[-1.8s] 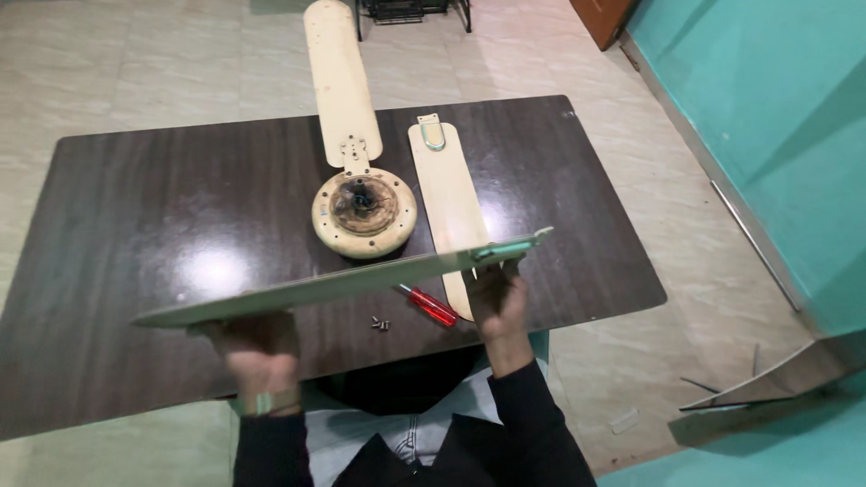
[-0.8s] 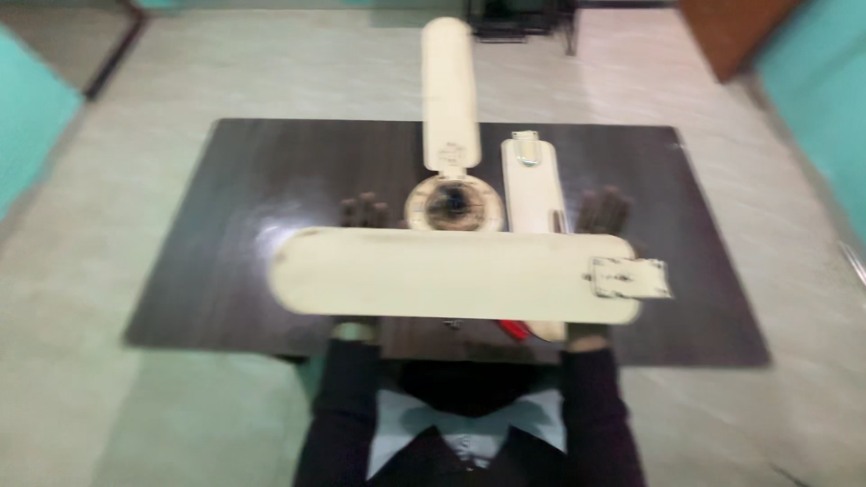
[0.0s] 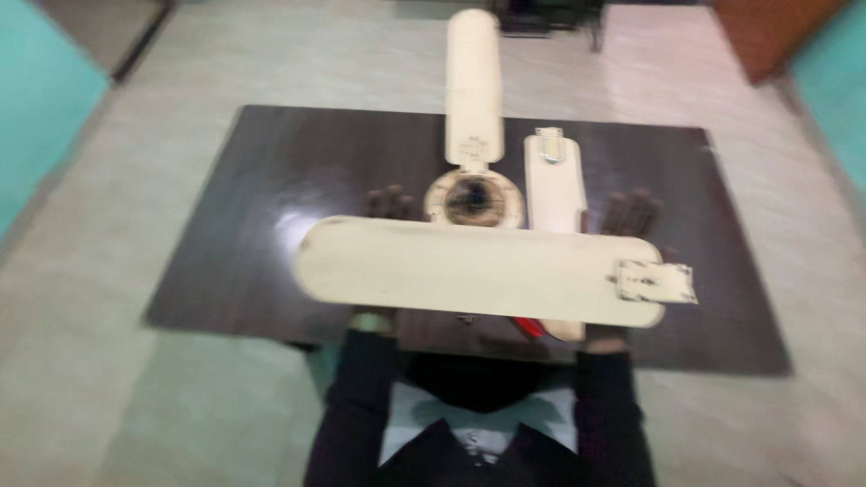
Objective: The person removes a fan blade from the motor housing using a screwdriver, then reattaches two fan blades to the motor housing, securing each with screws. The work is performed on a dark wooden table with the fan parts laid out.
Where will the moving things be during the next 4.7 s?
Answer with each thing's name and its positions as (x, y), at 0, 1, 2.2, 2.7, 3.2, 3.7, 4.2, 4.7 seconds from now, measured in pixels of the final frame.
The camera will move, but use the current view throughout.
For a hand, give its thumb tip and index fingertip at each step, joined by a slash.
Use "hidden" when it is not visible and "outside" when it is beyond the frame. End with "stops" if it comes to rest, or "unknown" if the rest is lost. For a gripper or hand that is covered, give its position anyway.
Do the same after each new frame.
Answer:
cream fan blade with bracket: (487, 272) (444, 222) (315, 285) (292, 303) (289, 289) (288, 279) stops
small metal screw: hidden hidden hidden hidden hidden hidden (464, 321) (448, 220)
left hand: (352, 189)/(371, 187) (344, 237)/(350, 224) (378, 279)/(377, 271) (362, 271)/(356, 258) (364, 267)/(360, 257) stops
right hand: (653, 240)/(633, 210) (613, 239)/(591, 226) (472, 245)/(453, 240) (476, 232)/(497, 210) (457, 322)/(459, 303) (461, 319)/(461, 309) (468, 322)/(473, 319) (454, 225)/(454, 217)

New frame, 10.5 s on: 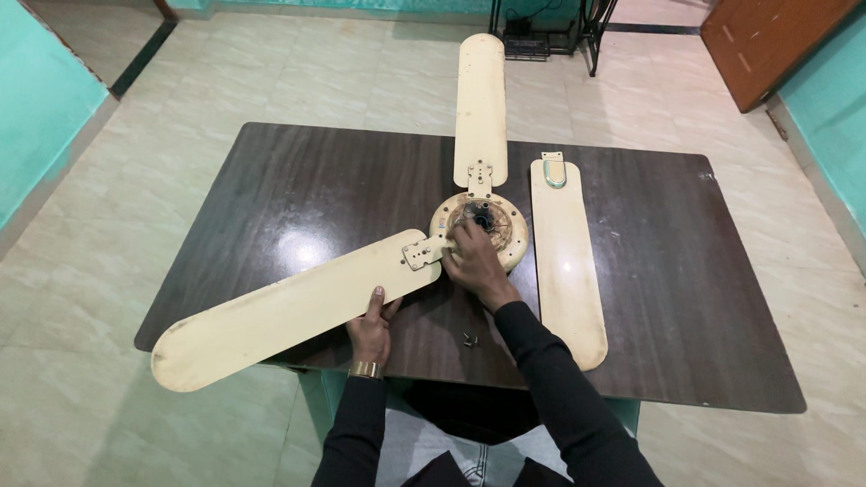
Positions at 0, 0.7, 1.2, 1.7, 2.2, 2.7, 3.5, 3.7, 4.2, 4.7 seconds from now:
red-handled screwdriver: (513, 320) (513, 320) (513, 320) (513, 320) (513, 320) (513, 320) (513, 330) (525, 309) (482, 211) (521, 294)
right hand: (444, 251)/(453, 242) (445, 250)/(450, 239) (444, 251)/(453, 247) (432, 255)/(444, 251) (641, 405)/(652, 434) (584, 410)/(592, 432) (518, 348)/(527, 331) (536, 316)/(549, 294) (488, 204)/(518, 176) (537, 293)/(570, 292)

